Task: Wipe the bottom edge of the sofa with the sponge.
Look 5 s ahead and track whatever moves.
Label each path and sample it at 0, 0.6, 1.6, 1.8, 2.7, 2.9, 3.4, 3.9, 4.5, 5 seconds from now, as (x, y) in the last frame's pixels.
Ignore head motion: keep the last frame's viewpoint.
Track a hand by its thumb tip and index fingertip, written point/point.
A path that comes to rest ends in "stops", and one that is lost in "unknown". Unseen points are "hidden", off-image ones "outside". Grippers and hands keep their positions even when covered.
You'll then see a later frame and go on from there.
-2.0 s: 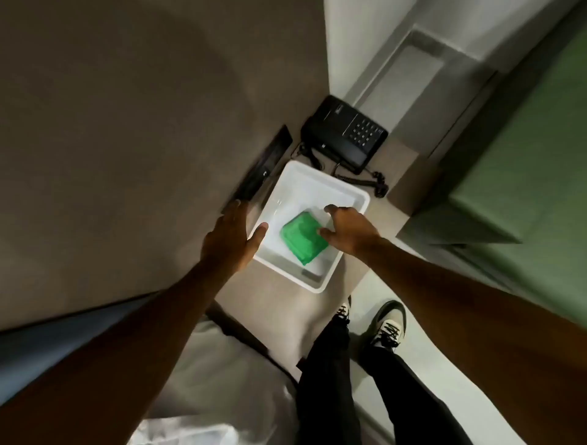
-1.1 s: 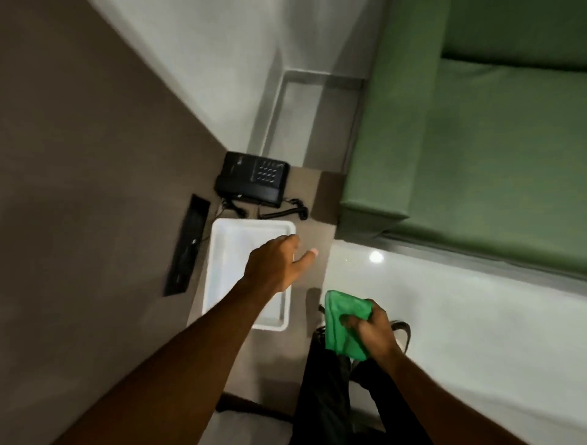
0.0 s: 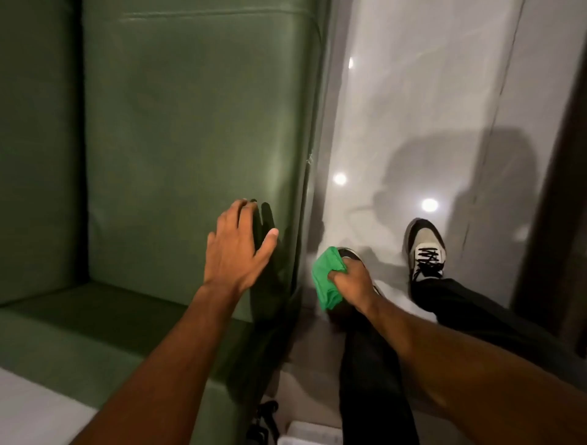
green sponge cloth: (328, 277) (308, 246) (315, 212) (313, 201) (321, 149) (322, 179) (324, 174) (333, 108) (339, 59) (344, 30)
left hand: (273, 228)/(252, 204) (289, 220)/(271, 189) (292, 213)/(273, 172) (297, 190)/(282, 145) (305, 129)/(297, 67) (306, 127)/(298, 63) (314, 96)/(310, 26) (317, 69)/(315, 3) (320, 38)/outside outside
right hand: (330, 278)/(327, 271) (299, 265)/(308, 240) (310, 223)/(317, 209) (307, 214)/(312, 198) (308, 167)/(315, 153) (313, 193)/(320, 178) (318, 179)/(324, 173) (323, 117)/(331, 111) (325, 74)/(335, 64) (334, 40)/(342, 37)

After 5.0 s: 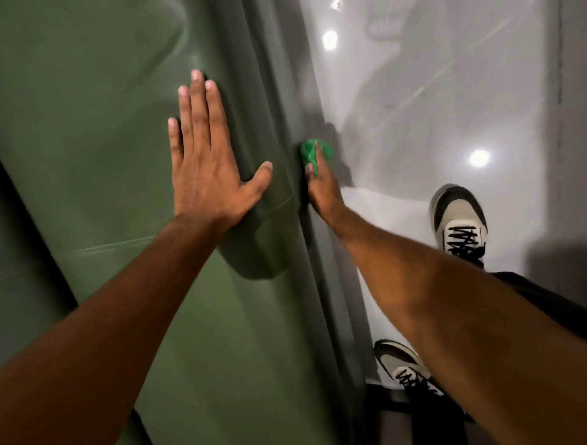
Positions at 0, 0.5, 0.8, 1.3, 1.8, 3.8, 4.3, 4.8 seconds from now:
green sponge cloth: (315, 154) (305, 115) (302, 116) (289, 83) (289, 60) (285, 25) outside outside
left hand: (268, 160)/(202, 82) (243, 54)/outside (229, 21)/outside (219, 6)/outside (223, 6)/outside outside outside outside
right hand: (307, 166)/(315, 147) (299, 128)/(307, 109) (291, 132)/(299, 109) (277, 101)/(287, 77) (280, 77)/(290, 56) (279, 43)/(285, 17) outside outside

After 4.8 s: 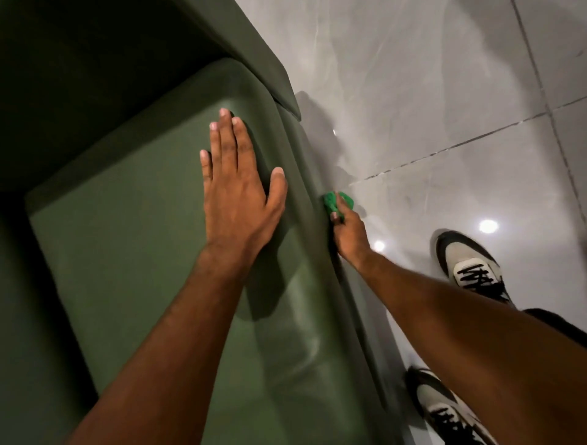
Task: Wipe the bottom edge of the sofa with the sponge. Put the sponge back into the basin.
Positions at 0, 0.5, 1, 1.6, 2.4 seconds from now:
green sponge cloth: (338, 204) (328, 180) (407, 268) outside outside
left hand: (275, 166)/(232, 117) (270, 159)/(227, 107) (298, 326)/(256, 286) outside outside
right hand: (335, 222)/(335, 198) (325, 196)/(325, 175) (412, 256)/(402, 254) outside outside

